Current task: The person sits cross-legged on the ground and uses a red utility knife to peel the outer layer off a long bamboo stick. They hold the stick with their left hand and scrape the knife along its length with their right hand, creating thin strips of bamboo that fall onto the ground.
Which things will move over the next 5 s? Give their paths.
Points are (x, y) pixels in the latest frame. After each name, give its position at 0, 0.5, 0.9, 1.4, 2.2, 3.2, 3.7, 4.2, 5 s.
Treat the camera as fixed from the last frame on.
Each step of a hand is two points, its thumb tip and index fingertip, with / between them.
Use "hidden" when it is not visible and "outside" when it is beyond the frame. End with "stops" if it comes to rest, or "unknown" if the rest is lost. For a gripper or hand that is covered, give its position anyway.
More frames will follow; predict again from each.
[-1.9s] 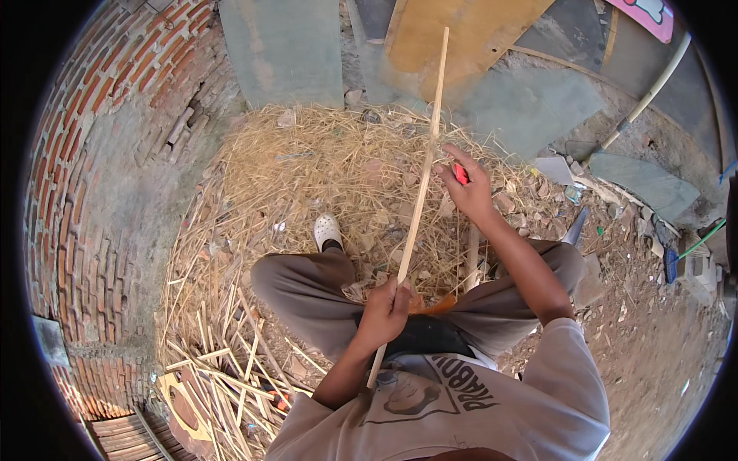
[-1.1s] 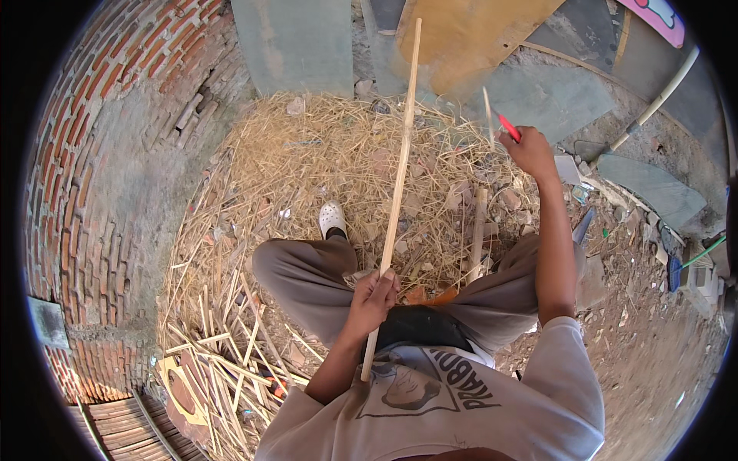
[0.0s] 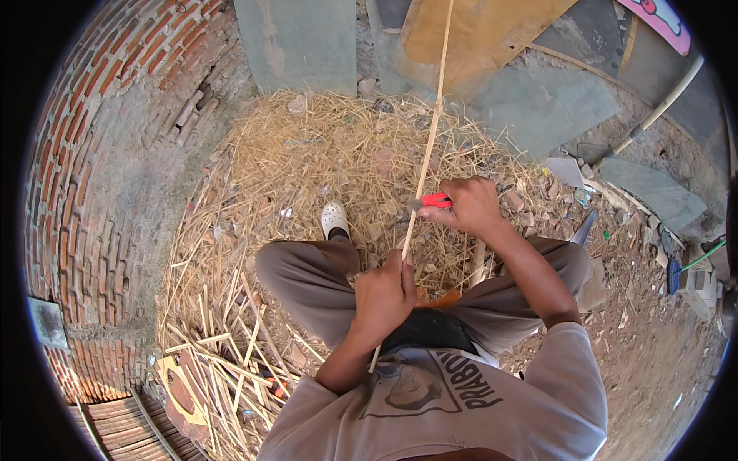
long bamboo stick: (421, 184) (438, 207) (438, 202) (434, 209) (405, 212) (438, 197) (435, 199) (440, 195) (430, 204)
red utility knife: (438, 201) (467, 154) (466, 152) (471, 162) hidden (465, 156) (471, 163) (469, 161) (460, 166)
left hand: (408, 262)/(402, 268) (418, 283)/(411, 285) (417, 281)/(409, 284) (408, 284)/(405, 287) (374, 319)/(374, 318) (413, 299)/(412, 296) (402, 307)/(401, 304) (410, 304)/(412, 299) (408, 307)/(404, 305)
right hand: (419, 217)/(452, 201) (447, 164)/(474, 165) (449, 160)/(477, 157) (455, 167)/(481, 163) (502, 139)/(522, 152) (452, 166)/(481, 157) (458, 173)/(485, 168) (456, 168)/(486, 170) (450, 175)/(478, 176)

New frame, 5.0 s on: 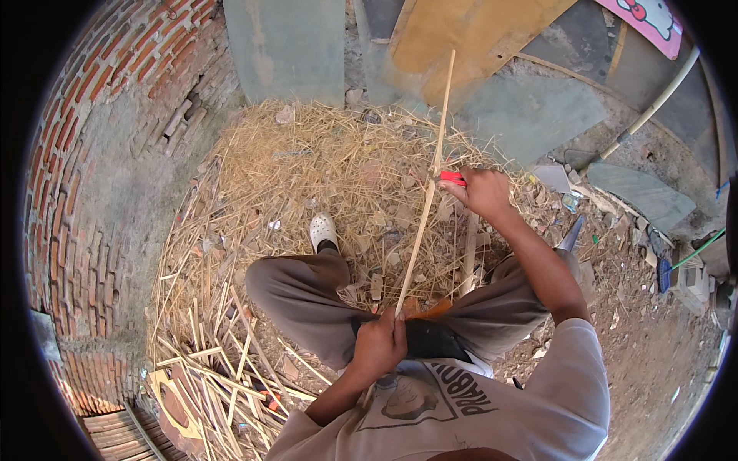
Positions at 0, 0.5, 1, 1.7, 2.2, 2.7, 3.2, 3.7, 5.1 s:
long bamboo stick: (424, 217) (423, 219) (428, 210) (437, 212) (445, 216) (436, 218) (398, 214) (416, 194) (426, 209)
red utility knife: (454, 177) (458, 182) (461, 199) (473, 174) (486, 171) (470, 167) (495, 155) (455, 189) (457, 167)
thin bamboo sliver: hidden hidden (457, 125) (483, 134) (492, 134) (498, 141) (504, 124) hidden hidden
left hand: (403, 319)/(399, 317) (380, 322)/(375, 320) (394, 319)/(395, 313) (403, 318)/(402, 312) (410, 319)/(418, 320) (412, 310)/(418, 312) (388, 297)/(406, 301) (401, 278)/(409, 262) (403, 303)/(404, 281)
right hand: (444, 187)/(471, 187) (445, 192)/(471, 177) (454, 171)/(462, 210) (447, 170)/(449, 167) (467, 155)/(468, 171) (454, 165)/(457, 169) (480, 166)/(490, 171) (440, 196)/(452, 185) (443, 176)/(468, 173)

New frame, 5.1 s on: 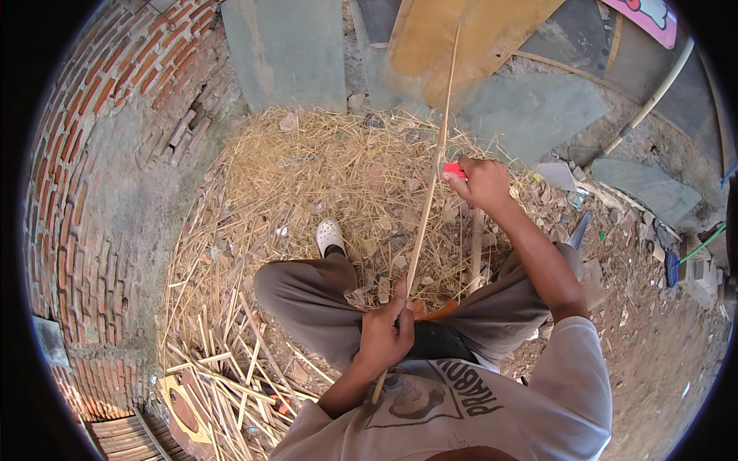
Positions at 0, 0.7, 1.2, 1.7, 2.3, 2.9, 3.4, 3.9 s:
long bamboo stick: (426, 212) (410, 225) (406, 225) (411, 222) (417, 221) (426, 230) (429, 236) (400, 222)
red utility knife: (455, 169) (484, 166) (438, 225) (427, 239) (437, 216) (451, 203) (471, 161) (490, 150)
left hand: (406, 306)/(407, 285) (396, 298)/(405, 281) (396, 278)/(411, 265) (402, 277)/(421, 275) (398, 275)/(410, 285) (399, 294)/(412, 308) (397, 304)/(408, 322) (368, 313)/(380, 329)
right hand: (441, 179)/(467, 174) (473, 159)/(482, 179) (425, 239)/(443, 220) (415, 247)/(439, 229) (419, 236)/(445, 220) (434, 216)/(461, 203) (454, 164)/(482, 162) (479, 142)/(492, 155)

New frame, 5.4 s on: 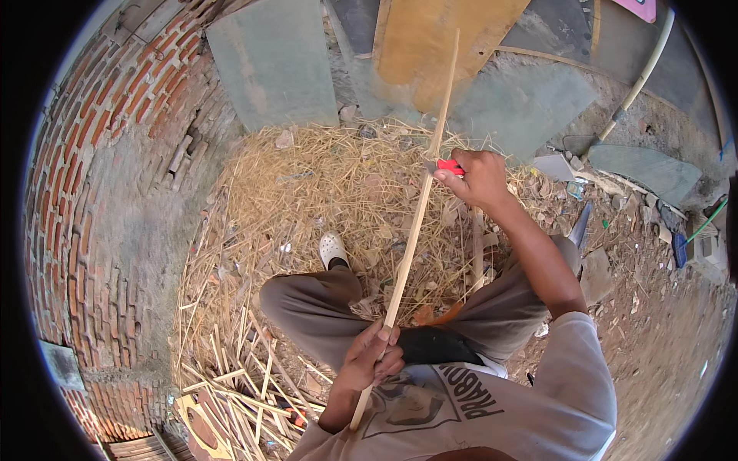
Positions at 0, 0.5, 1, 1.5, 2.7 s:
long bamboo stick: (415, 230) (393, 230) (412, 226) (411, 227) (369, 210)
red utility knife: (450, 167) (494, 133) (449, 175) (480, 146) (422, 217)
left hand: (381, 327)/(392, 343) (362, 342)/(372, 357) (384, 338)/(388, 351) (381, 338)/(385, 349) (358, 278)/(378, 267)
right hand: (432, 177)/(460, 173) (482, 122)/(494, 144) (432, 185)/(458, 178) (466, 135)/(481, 153) (407, 229)/(428, 216)

